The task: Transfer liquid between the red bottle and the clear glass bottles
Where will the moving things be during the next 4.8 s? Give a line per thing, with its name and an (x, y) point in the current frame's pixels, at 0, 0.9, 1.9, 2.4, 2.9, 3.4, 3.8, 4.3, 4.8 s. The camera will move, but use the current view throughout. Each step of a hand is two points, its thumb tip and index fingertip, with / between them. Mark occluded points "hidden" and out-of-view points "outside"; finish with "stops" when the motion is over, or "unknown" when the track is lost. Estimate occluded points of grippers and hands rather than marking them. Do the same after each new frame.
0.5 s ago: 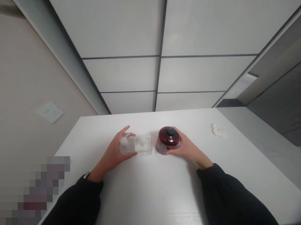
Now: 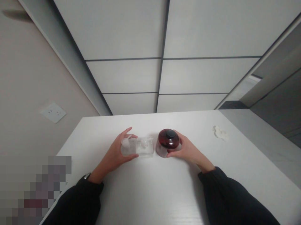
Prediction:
translucent white pump head: (126, 143) (119, 143) (123, 143) (122, 141) (115, 142) (107, 140) (111, 140) (116, 140) (118, 141)
left hand: (138, 153)/(131, 128) (128, 146)/(126, 136) (130, 146)/(126, 131) (127, 144)/(124, 134) (122, 144)/(119, 136) (114, 143)/(108, 135) (119, 142)/(115, 133) (120, 142)/(119, 132) (121, 144)/(116, 128)

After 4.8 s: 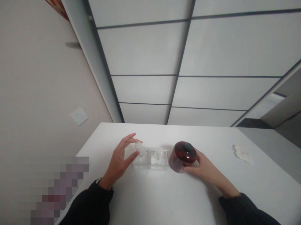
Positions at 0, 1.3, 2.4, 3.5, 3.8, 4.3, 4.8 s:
left hand: (139, 151)/(135, 135) (138, 151)/(135, 136) (138, 151)/(135, 135) (137, 149)/(133, 135) (137, 149)/(132, 134) (137, 149)/(130, 133) (137, 149)/(135, 141)

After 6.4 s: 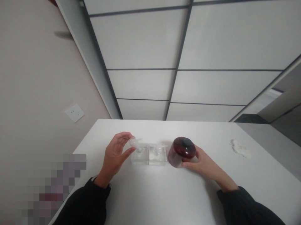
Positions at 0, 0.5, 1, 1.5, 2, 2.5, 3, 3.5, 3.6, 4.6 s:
translucent white pump head: (133, 142) (133, 143) (133, 142) (133, 142) (133, 142) (132, 142) (130, 141) stops
left hand: (135, 148)/(129, 135) (135, 147)/(130, 134) (135, 146)/(130, 134) (134, 146)/(130, 134) (134, 146)/(131, 136) (134, 146)/(131, 137) (132, 144)/(128, 134) (129, 142)/(126, 133) (130, 143)/(127, 133) (131, 144)/(125, 132)

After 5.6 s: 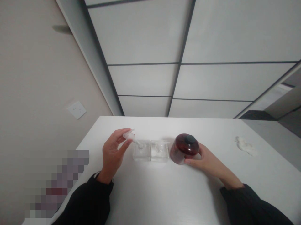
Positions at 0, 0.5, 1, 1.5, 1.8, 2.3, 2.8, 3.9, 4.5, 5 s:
translucent white pump head: (129, 136) (129, 135) (130, 135) (128, 135) (127, 135) (128, 136) (128, 136) (132, 137) (127, 135) (123, 141)
left hand: (132, 138)/(130, 130) (134, 139)/(130, 129) (133, 140)/(130, 130) (132, 139)/(127, 129) (131, 138)/(126, 128) (133, 139)/(128, 130) (132, 139)/(128, 131) (135, 140)/(132, 132) (131, 138)/(123, 129) (125, 141)/(119, 136)

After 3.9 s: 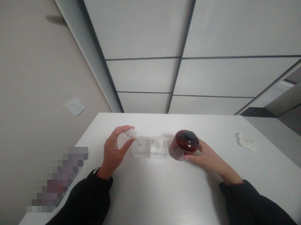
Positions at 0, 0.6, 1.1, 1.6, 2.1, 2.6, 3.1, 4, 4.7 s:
translucent white pump head: (131, 134) (125, 132) (121, 137) (130, 174) (130, 168) (133, 164) (133, 161) hidden hidden
translucent white pump head: (159, 142) (159, 142) (159, 142) (159, 142) (159, 142) (159, 142) (159, 142) (159, 140) (156, 133)
left hand: (134, 137)/(131, 128) (130, 134)/(121, 125) (123, 137)/(118, 133) (129, 174)/(123, 166) (130, 168)/(125, 163) (130, 165)/(127, 163) (130, 165)/(126, 156) (159, 145)/(161, 132) (158, 135)/(162, 126)

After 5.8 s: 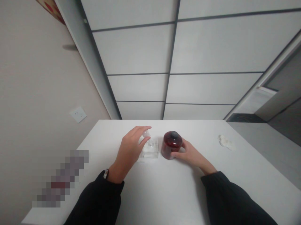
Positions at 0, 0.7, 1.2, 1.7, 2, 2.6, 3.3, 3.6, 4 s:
left hand: (147, 135)/(150, 129) (148, 134)/(152, 131) (148, 137)/(153, 129) (148, 136)/(150, 129) (148, 135)/(149, 129) (149, 135)/(151, 127) (148, 133)/(146, 127) (148, 133)/(147, 127) (143, 132)/(139, 127)

